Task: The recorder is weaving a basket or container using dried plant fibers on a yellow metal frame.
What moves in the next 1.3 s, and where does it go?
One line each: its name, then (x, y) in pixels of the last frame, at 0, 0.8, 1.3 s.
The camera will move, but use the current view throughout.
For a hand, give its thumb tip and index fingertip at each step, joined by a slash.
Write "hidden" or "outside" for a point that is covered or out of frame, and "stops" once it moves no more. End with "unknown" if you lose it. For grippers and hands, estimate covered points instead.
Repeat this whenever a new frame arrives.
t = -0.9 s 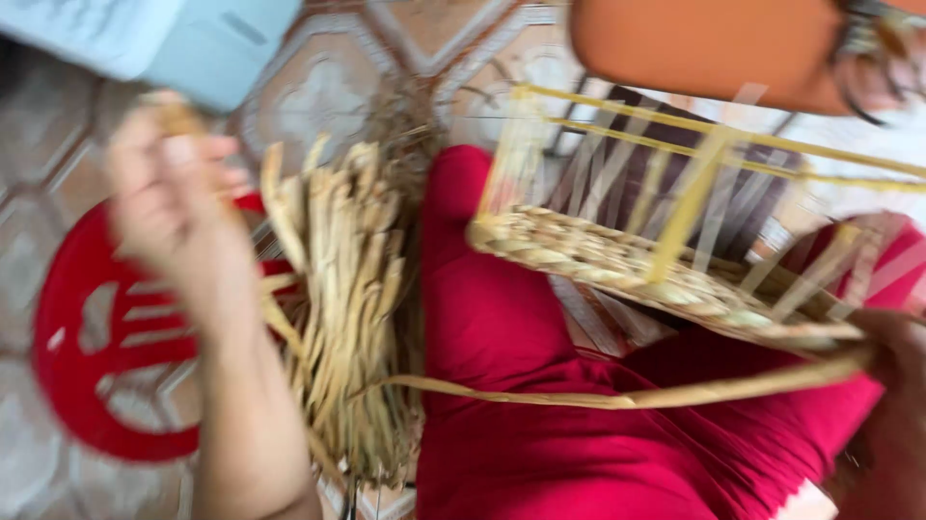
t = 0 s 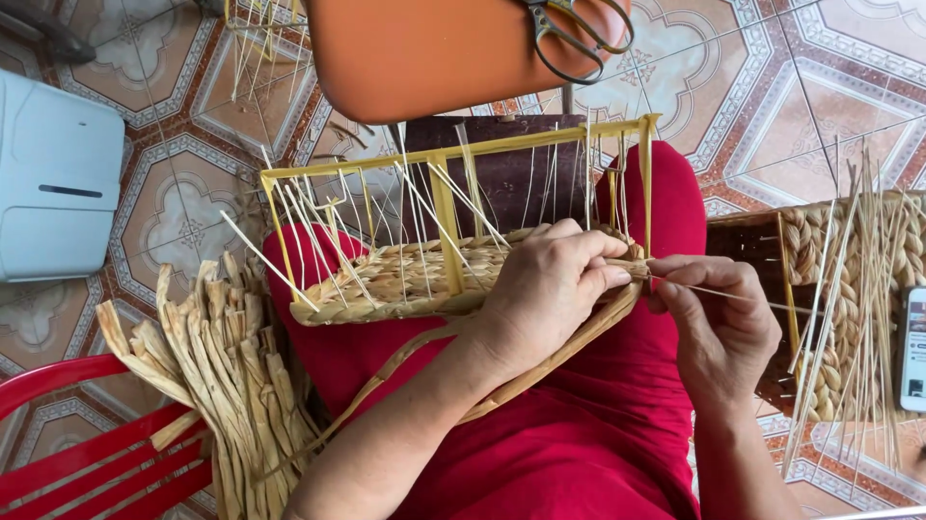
long dried fiber strand: (535, 371) (417, 366) (446, 251)
left hand: (625, 273)/(618, 253) (564, 318)/(584, 277) (612, 351)/(590, 312)
right hand: (666, 283)/(679, 277) (672, 243)/(665, 227) (610, 270)/(615, 250)

